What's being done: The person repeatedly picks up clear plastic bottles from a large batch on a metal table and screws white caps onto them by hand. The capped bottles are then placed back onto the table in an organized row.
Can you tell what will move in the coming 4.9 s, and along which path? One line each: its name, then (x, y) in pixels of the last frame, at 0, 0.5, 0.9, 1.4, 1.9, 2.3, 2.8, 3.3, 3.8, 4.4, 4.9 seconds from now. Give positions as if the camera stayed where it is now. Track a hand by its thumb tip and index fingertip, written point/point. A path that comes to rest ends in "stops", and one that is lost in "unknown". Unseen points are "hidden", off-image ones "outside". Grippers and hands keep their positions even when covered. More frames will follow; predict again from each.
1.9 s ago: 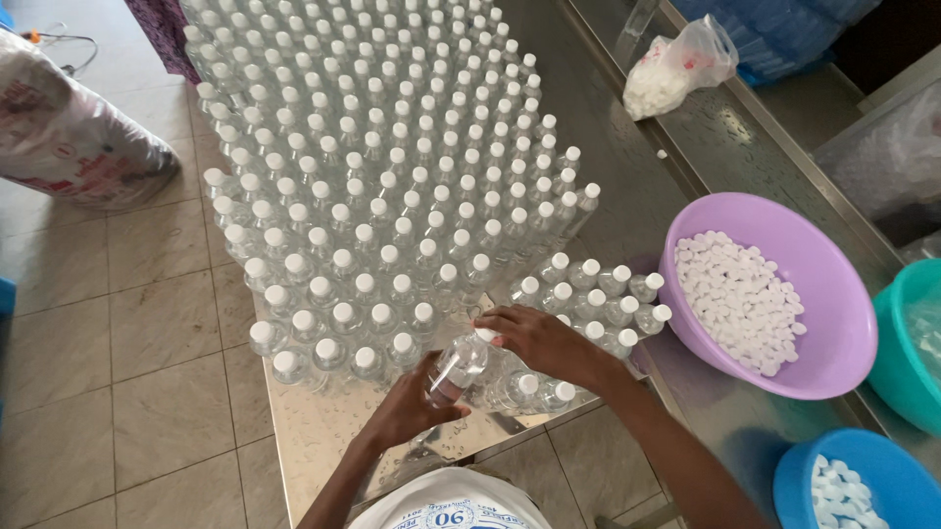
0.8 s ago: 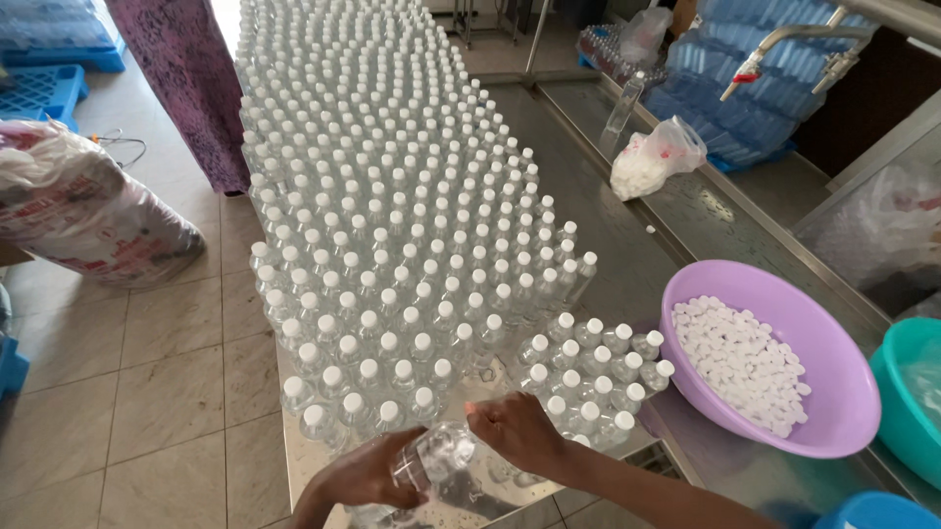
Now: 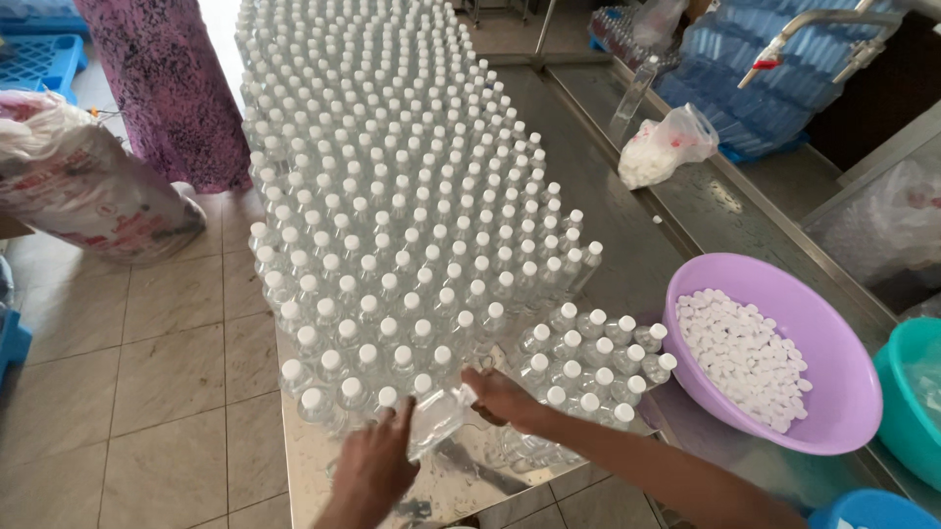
clear plastic bottle with white cap: (438, 419) (472, 415) (473, 364) stops
clear plastic bottle with white cap: (528, 441) (528, 441) (528, 441) (524, 440) (474, 410) (463, 422) (466, 428) (437, 453) (443, 422) (429, 438) (407, 499)
left hand: (401, 461)/(412, 394) (482, 454)/(455, 399) (490, 506)/(482, 446) (534, 464)/(518, 422) (477, 444)/(453, 411) (466, 452)/(445, 427) (469, 470)/(456, 420) (432, 505)/(451, 433) (430, 453)/(426, 394) (437, 468)/(423, 406) outside/(440, 480)
right hand: (465, 372)/(482, 404) (480, 390)/(486, 394) (471, 349)/(477, 346) (558, 362)/(553, 373) (541, 385)/(531, 388) (526, 391)/(521, 393) (504, 407)/(486, 389) (477, 430)/(492, 425) (476, 374)/(512, 420) (466, 398)/(494, 418) (455, 482)/(467, 456)

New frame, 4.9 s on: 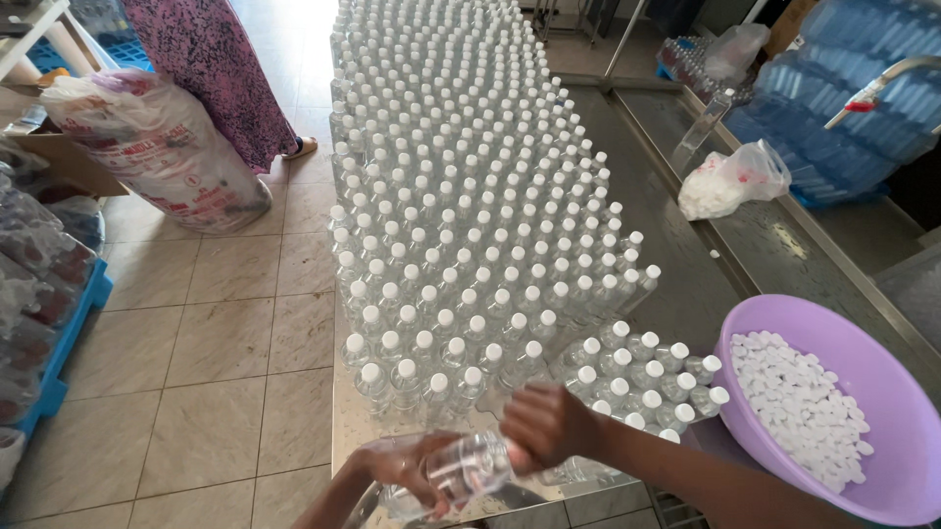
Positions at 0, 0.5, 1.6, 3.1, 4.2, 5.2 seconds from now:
clear plastic bottle with white cap: (468, 466) (455, 394) (390, 418) (392, 411) stops
clear plastic bottle with white cap: (575, 385) (575, 385) (575, 385) (524, 369) (512, 372) (473, 427)
left hand: (437, 507)/(485, 463) (423, 387)/(444, 369) (405, 436)/(371, 410) (542, 402)/(517, 366) (527, 414)/(507, 361) (472, 478)/(489, 407)
right hand: (510, 460)/(518, 442) (475, 379)/(501, 404) (501, 431)/(493, 407) (609, 378)/(604, 363) (563, 356)/(544, 331) (514, 417)/(493, 396)

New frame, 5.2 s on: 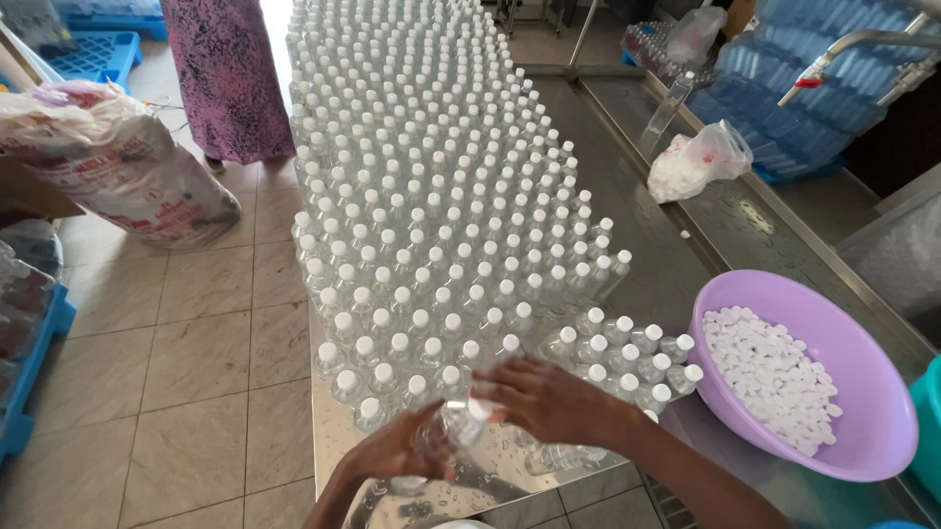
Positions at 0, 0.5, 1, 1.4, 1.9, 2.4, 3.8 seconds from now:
clear plastic bottle with white cap: (453, 429) (460, 430) (460, 479) (464, 399) (546, 338) (562, 296) (546, 323)
clear plastic bottle with white cap: (556, 347) (556, 347) (556, 347) (556, 347) (556, 347) (556, 347) (520, 385)
left hand: (454, 480)/(469, 406) (452, 472)/(453, 404) (419, 516)/(463, 480) (437, 435)/(441, 373) (544, 375)/(525, 303) (522, 453)/(520, 422) (518, 424)/(502, 364)
right hand: (493, 415)/(470, 396) (486, 399)/(525, 422) (502, 499)/(514, 460) (491, 365)/(519, 389) (568, 322)/(563, 310) (556, 276)/(571, 275) (553, 386)/(539, 349)

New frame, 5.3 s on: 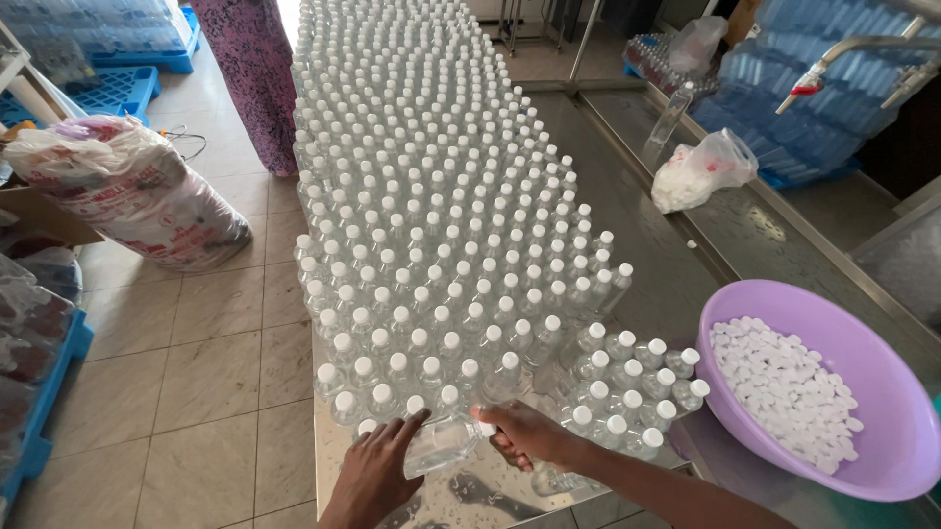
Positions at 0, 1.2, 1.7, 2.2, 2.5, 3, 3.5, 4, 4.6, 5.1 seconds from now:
clear plastic bottle with white cap: (445, 441) (486, 443) (530, 394) (533, 368) stops
clear plastic bottle with white cap: (569, 423) (569, 423) (569, 423) (569, 423) (569, 423) (553, 428) (507, 438) (480, 453) (440, 474) (413, 484)
left hand: (424, 484)/(426, 412) (446, 498)/(479, 450) (525, 432)/(510, 369) (511, 511)/(511, 462) (515, 507)/(514, 465) (533, 487)/(524, 429) (509, 481)/(497, 421) (465, 470)/(465, 431) (444, 505)/(435, 444) (398, 524)/(407, 456)
right hand: (477, 412)/(505, 436) (523, 404)/(539, 429) (544, 367)/(541, 370) (528, 354)/(544, 350) (540, 383)/(546, 347) (558, 434)/(557, 412) (534, 445)/(514, 423) (498, 468)/(493, 424) (468, 474)/(466, 446) (451, 481)/(465, 463)

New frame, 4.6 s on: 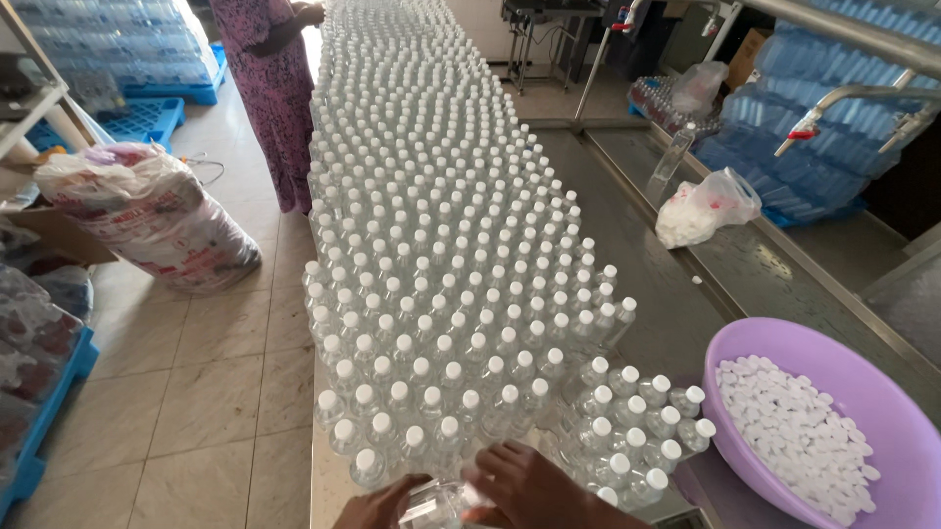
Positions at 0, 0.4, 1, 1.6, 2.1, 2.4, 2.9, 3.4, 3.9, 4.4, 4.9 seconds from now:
clear plastic bottle with white cap: (438, 506) (410, 514) (428, 504) (445, 504) (511, 469) (488, 445) (482, 442) stops
clear plastic bottle with white cap: (592, 500) (592, 500) (592, 500) (592, 500) (592, 500) (592, 500) (592, 500) (587, 495) (544, 472) (540, 461) (541, 450)
left hand: outside/(433, 475) outside/(405, 486) unknown
right hand: (467, 507)/(466, 477) (449, 513)/(464, 496) (453, 468)/(465, 481) (468, 467)/(468, 475) (506, 453)/(514, 449) (484, 428)/(498, 425) (479, 450)/(490, 413) (586, 504)/(596, 480) (570, 457)/(574, 435) (621, 468)/(616, 458) (607, 468)/(600, 464)

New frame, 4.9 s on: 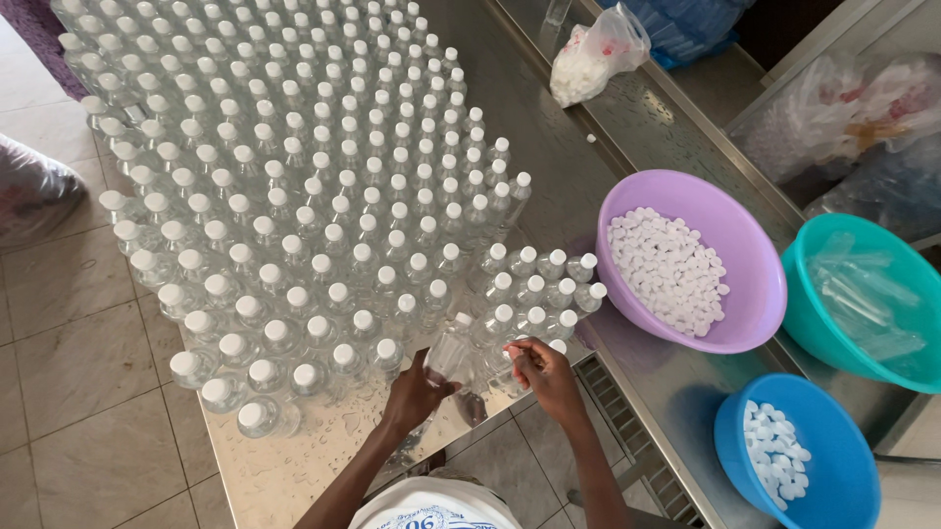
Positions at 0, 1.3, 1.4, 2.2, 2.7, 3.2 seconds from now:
clear plastic bottle with white cap: (448, 351) (375, 424) (365, 429) (348, 491) (311, 431) (336, 451)
left hand: (461, 388)/(435, 353) (386, 453)/(380, 384) (374, 464)/(374, 388) outside/(387, 471) (268, 472)/(282, 403) (366, 463)/(336, 419)
right hand: (513, 354)/(506, 350) (412, 380)/(451, 396) (405, 400)/(428, 401) (413, 507)/(428, 441) (334, 380)/(366, 388) (336, 446)/(340, 424)

